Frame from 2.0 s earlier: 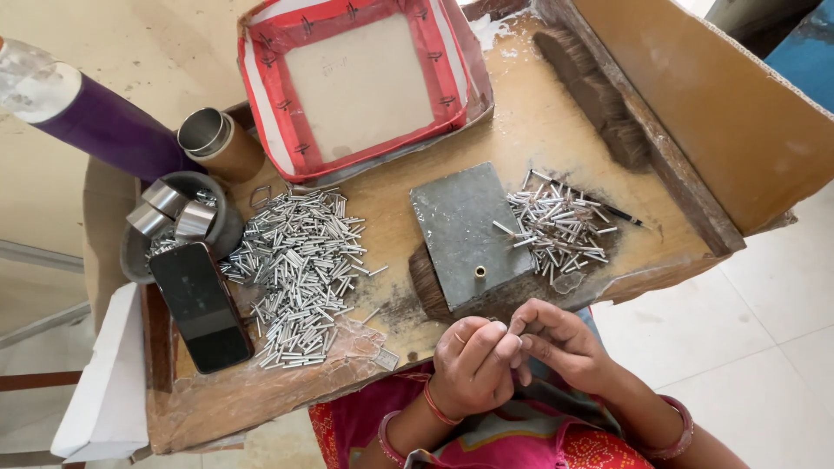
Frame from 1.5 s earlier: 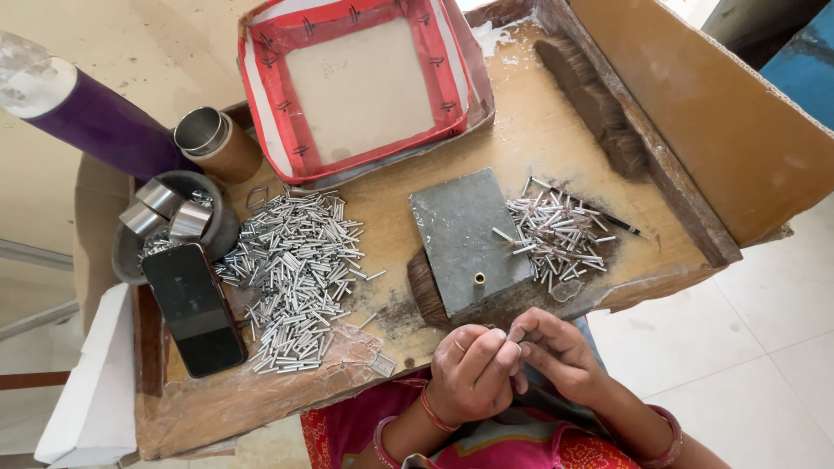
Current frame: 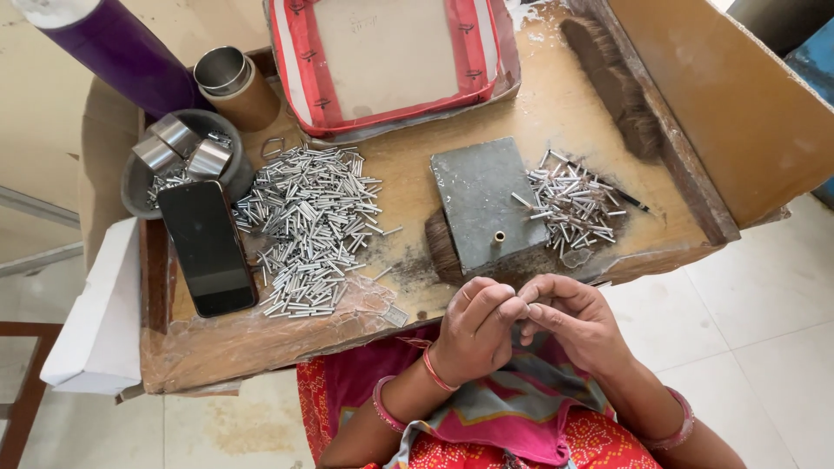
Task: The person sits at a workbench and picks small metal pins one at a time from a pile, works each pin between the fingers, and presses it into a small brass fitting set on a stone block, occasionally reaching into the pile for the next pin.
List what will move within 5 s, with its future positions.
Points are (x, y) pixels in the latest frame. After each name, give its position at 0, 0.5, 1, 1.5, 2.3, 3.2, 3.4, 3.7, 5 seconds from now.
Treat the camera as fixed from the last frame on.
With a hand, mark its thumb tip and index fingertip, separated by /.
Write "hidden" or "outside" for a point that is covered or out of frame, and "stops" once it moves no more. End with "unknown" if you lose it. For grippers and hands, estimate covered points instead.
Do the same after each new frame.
small silver metal pin: (526, 306) (530, 307) (534, 309) (532, 307) (537, 311) (534, 319) (531, 327) (531, 329) hidden
left hand: (513, 319)/(522, 301) (520, 315)/(528, 309) (534, 310)/(515, 309) (533, 312)/(520, 309) (538, 310)/(537, 313) (531, 318)/(532, 315) (528, 330)/(531, 324) (526, 334)/(529, 325) (468, 288)/(472, 286)
right hand: (537, 307)/(525, 298) (547, 316)/(542, 304) (557, 315)/(553, 309) (555, 310)/(549, 303) (551, 317)/(547, 312) (548, 322)/(546, 319) (544, 336)/(543, 332) (542, 338)/(540, 334) (575, 301)/(568, 295)

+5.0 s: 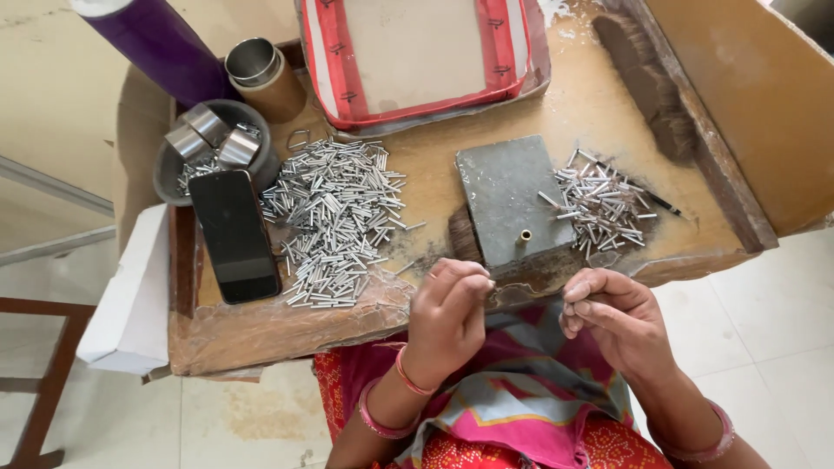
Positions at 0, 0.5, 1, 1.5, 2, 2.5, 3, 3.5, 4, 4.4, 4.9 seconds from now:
left hand: (480, 287)/(483, 285) (532, 325)/(548, 294) (528, 315)/(538, 304) (533, 312)/(531, 310) (539, 312)/(537, 310) (531, 317)/(528, 312) (530, 315)/(529, 310) (529, 315)/(533, 305) (540, 315)/(537, 301) (533, 320)/(528, 312) (527, 320)/(523, 314)
right hand: (585, 305)/(578, 298) (556, 309)/(544, 303) (554, 317)/(537, 301) (540, 324)/(554, 301) (556, 312)/(556, 301) (554, 312)/(552, 304) (551, 311)/(551, 299) (539, 319)/(540, 308) (550, 312)/(545, 305) (542, 324)/(542, 313) (540, 324)/(538, 313)

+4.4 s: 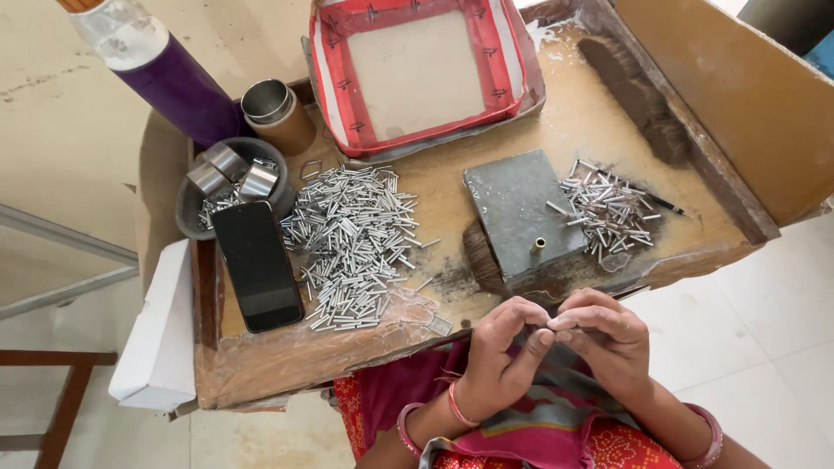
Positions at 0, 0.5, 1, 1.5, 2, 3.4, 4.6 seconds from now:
small silver metal pin: (549, 326) (544, 327) (550, 329) (552, 324) (557, 333) (556, 342) (555, 342)
right hand: (559, 335)/(558, 323) (557, 335)/(554, 324) (560, 332)/(557, 327) (567, 330)/(563, 325) (569, 336)/(565, 332) (565, 342)/(565, 340) (561, 344)/(563, 342)

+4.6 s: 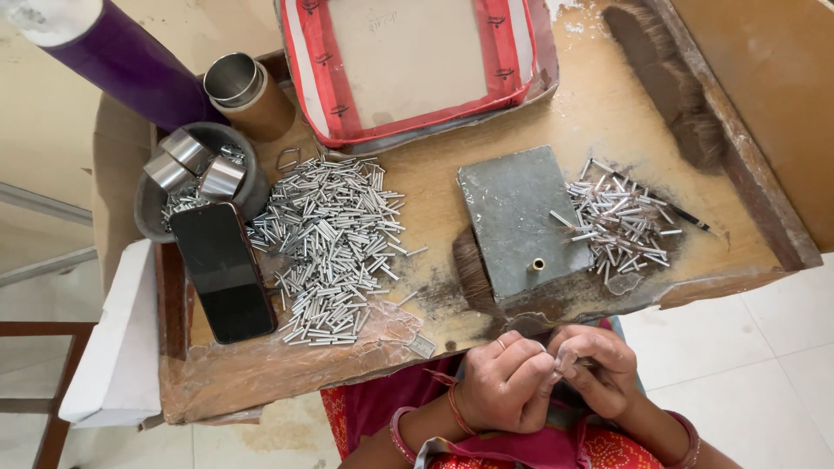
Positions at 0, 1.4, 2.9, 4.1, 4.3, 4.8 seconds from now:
small silver metal pin: (555, 366) (553, 370) (560, 386) (572, 344) (579, 337) hidden
left hand: (550, 370)/(548, 366) (549, 370)/(549, 365) (559, 389)/(549, 375) (570, 352)/(571, 353) (573, 343)/(575, 347) (546, 271)/(537, 258)
right hand: (562, 365)/(564, 362) (562, 365)/(564, 363) (571, 386)/(568, 383) (581, 354)/(580, 342) (586, 349)/(588, 337) (560, 248)/(558, 243)

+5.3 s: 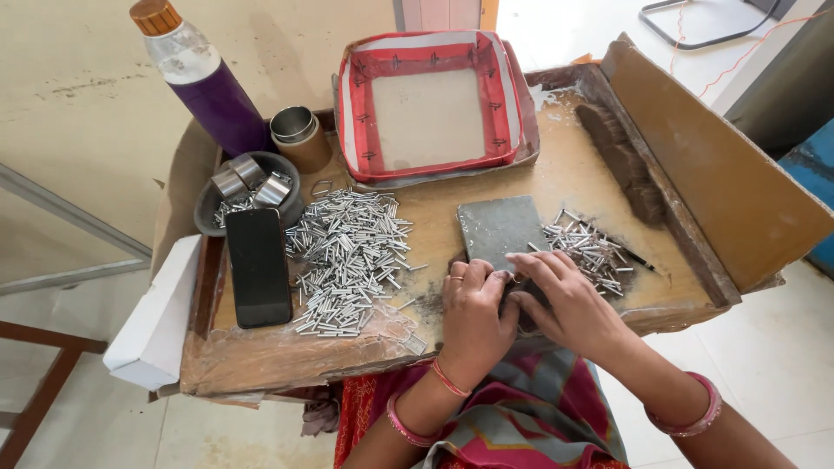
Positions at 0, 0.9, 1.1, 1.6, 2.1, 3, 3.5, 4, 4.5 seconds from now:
right hand: (520, 297)/(512, 256) (525, 298)/(520, 266) (527, 297)/(527, 264) (529, 297)/(521, 274) (524, 293)/(520, 280) (525, 298)/(510, 269) (523, 294)/(521, 268) (522, 281)/(520, 272) (519, 285)/(520, 271)

